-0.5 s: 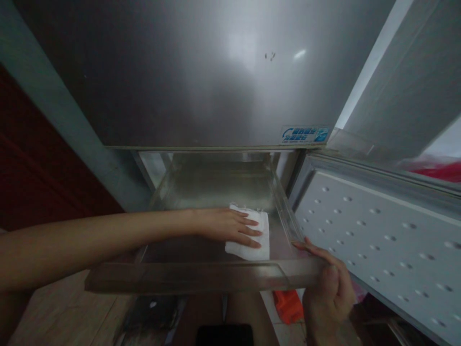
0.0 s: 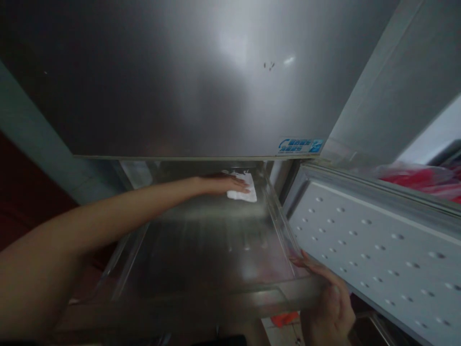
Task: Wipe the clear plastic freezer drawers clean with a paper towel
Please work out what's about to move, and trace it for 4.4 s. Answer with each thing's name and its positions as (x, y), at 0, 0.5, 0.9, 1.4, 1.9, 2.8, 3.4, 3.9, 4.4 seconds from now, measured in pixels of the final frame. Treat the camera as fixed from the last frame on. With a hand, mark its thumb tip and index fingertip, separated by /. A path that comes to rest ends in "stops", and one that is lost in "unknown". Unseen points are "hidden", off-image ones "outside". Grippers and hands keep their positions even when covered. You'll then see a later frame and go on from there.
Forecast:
white folded paper towel: (241, 187) (244, 181) (247, 241) (241, 233) (242, 181) (245, 247) (238, 183) (242, 186) (240, 252)
left hand: (235, 189)/(249, 192) (237, 187)/(251, 187) (240, 245)/(259, 257) (233, 240)/(253, 257) (237, 183)/(249, 185) (234, 252)/(255, 263) (232, 186)/(245, 187) (231, 191)/(248, 191) (229, 262)/(251, 277)

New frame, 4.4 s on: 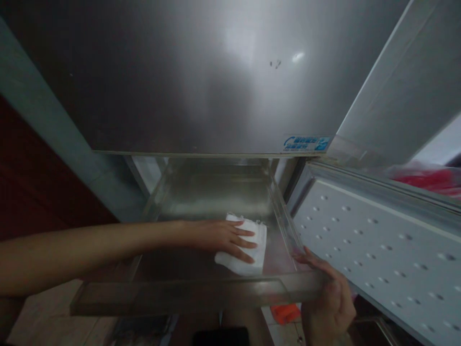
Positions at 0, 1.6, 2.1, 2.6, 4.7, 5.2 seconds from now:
white folded paper towel: (243, 245) (231, 243) (235, 184) (233, 182) (232, 244) (234, 179)
left hand: (233, 254)/(253, 269) (222, 248)/(242, 261) (228, 186)/(243, 189) (226, 186)/(242, 186) (224, 251)/(242, 264) (227, 183)/(243, 186)

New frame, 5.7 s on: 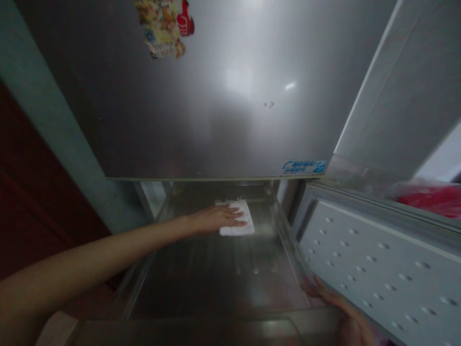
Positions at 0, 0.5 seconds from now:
white folded paper towel: (236, 218) (233, 274)
left hand: (229, 224)/(246, 226) (224, 281)/(242, 293)

